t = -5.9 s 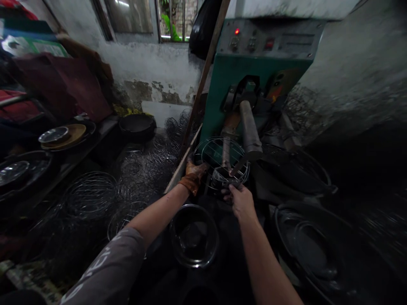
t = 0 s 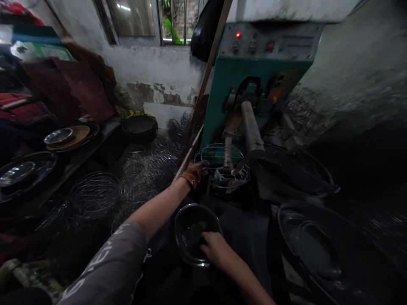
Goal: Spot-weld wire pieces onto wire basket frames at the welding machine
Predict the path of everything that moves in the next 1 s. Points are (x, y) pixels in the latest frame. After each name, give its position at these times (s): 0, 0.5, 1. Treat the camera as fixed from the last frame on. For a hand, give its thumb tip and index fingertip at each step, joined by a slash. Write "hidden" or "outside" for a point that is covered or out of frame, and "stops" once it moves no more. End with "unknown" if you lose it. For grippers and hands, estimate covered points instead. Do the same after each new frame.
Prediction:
small wire piece: hidden (190, 275) (232, 187)
right hand: (204, 246)/(199, 246) (184, 295)/(184, 294) (226, 183)/(226, 187)

